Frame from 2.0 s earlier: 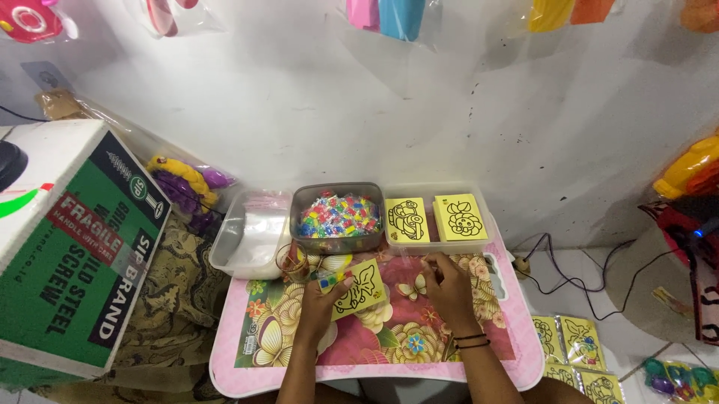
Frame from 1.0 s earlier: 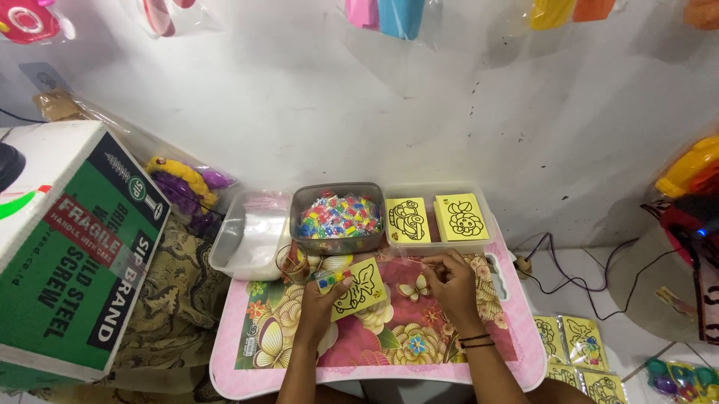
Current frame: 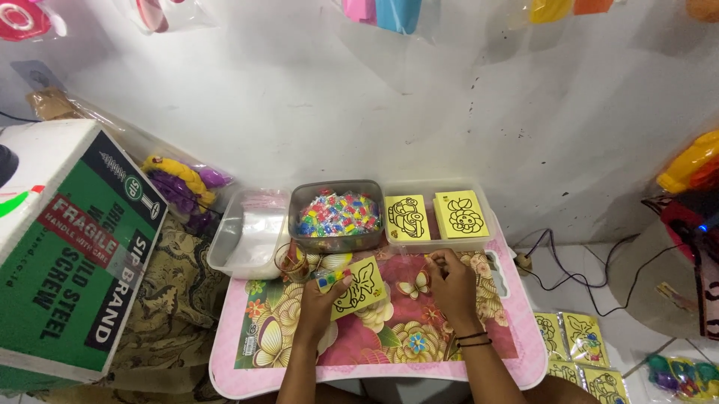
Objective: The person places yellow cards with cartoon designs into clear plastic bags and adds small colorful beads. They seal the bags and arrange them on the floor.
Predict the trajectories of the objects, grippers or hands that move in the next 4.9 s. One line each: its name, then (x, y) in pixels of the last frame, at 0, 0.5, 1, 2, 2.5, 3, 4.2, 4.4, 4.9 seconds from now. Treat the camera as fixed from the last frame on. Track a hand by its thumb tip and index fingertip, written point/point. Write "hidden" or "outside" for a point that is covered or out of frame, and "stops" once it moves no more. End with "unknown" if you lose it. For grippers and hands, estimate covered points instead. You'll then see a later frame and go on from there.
yellow fish card in clear plastic bag: (359, 286) (358, 285) (358, 285) (351, 285) (372, 280) (397, 292) stops
small strip of colorful beads: (333, 277) (331, 276) (331, 276) (326, 274) (347, 269) (372, 277) stops
thin small stick: (431, 259) (429, 259) (427, 260) (416, 264) (426, 262) hidden hidden hidden hidden
left hand: (348, 282)/(350, 286) (346, 281)/(349, 284) (346, 281)/(347, 283) (338, 280)/(339, 275) (359, 275)/(362, 273) (387, 287)/(384, 287) stops
right hand: (428, 265)/(429, 262) (423, 263)/(425, 260) (423, 265)/(421, 259) (420, 270)/(421, 266) (437, 263)/(431, 256) (419, 281)/(413, 274) (424, 280)/(418, 275) (423, 281)/(416, 275) (411, 289)/(405, 284)

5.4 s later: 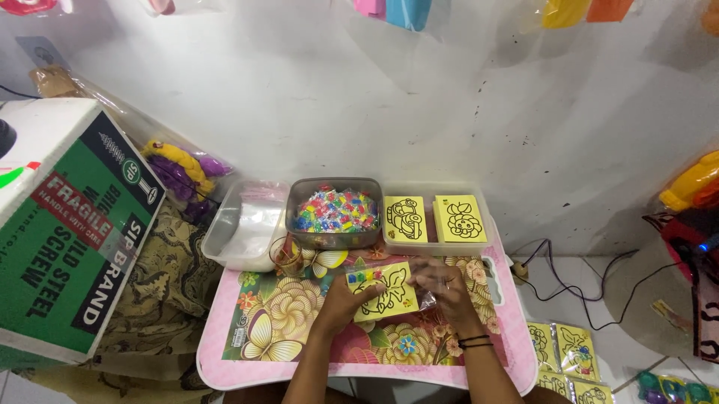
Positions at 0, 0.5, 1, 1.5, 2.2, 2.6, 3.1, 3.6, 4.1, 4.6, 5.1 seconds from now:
left hand: (380, 291)/(378, 286) (378, 288)/(375, 282) (380, 288)/(374, 283) (381, 288)/(376, 283) (381, 291)/(378, 286) (385, 289)/(376, 288) (384, 289)/(377, 285) (383, 290)/(377, 286) (387, 299)/(379, 287) (389, 296)/(376, 281) (381, 290)/(369, 272)
right hand: (421, 283)/(409, 281) (422, 287)/(406, 281) (414, 283)/(400, 285) (419, 271)/(394, 280) (427, 267)/(394, 278) (423, 274)/(398, 282) (426, 272)/(398, 283) (425, 272)/(403, 271) (426, 272)/(409, 260) (439, 272)/(406, 282) (408, 279)/(427, 241)

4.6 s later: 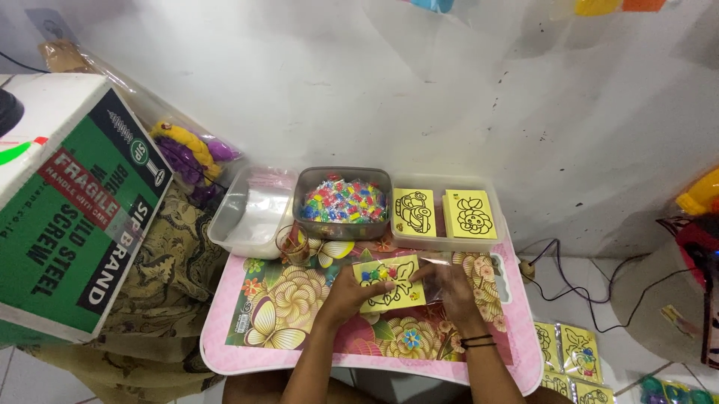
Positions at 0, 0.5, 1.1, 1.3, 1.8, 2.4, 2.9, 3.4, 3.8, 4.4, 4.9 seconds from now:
yellow fish card in clear plastic bag: (390, 284) (390, 272) (411, 300) (406, 296) (404, 291) (401, 285) (400, 283) (395, 283) (396, 282) (401, 286) (402, 291)
small strip of colorful beads: (376, 275) (377, 267) (420, 317) (414, 314) (411, 308) (411, 299) (408, 298) (403, 300) (406, 297) (410, 304) (413, 306)
left hand: (396, 289)/(382, 274) (387, 283)/(375, 264) (388, 285)/(380, 245) (382, 279)/(368, 245) (377, 276)/(375, 256) (378, 274)/(372, 250) (379, 274)/(373, 250) (380, 273)/(373, 249) (377, 271)/(371, 251) (381, 273)/(379, 254) (376, 267)/(379, 262)
right hand: (448, 267)/(413, 276) (416, 273)/(436, 235) (418, 279)/(435, 234) (418, 279)/(434, 233) (419, 282)/(420, 243) (418, 280)/(429, 241) (418, 279)/(428, 243) (415, 281)/(422, 245) (418, 279)/(424, 248) (419, 276)/(417, 249) (418, 277)/(419, 261)

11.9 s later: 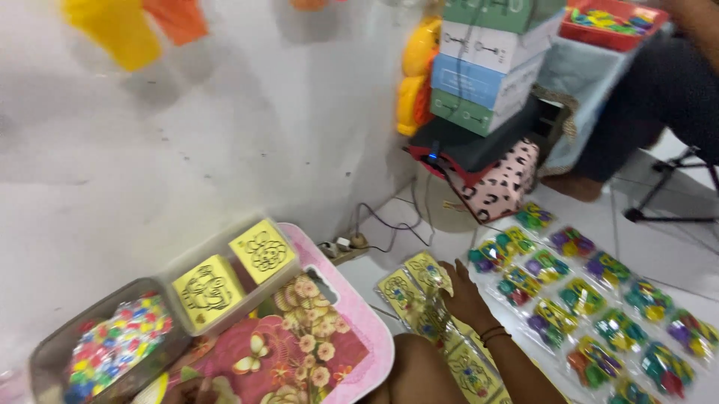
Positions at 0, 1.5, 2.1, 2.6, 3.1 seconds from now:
left hand: (217, 388)/(219, 387) outside outside outside outside
right hand: (444, 295)/(441, 264) (226, 360)/(215, 342) (231, 349)/(224, 336) (238, 343)/(237, 338) (236, 343)/(233, 333)

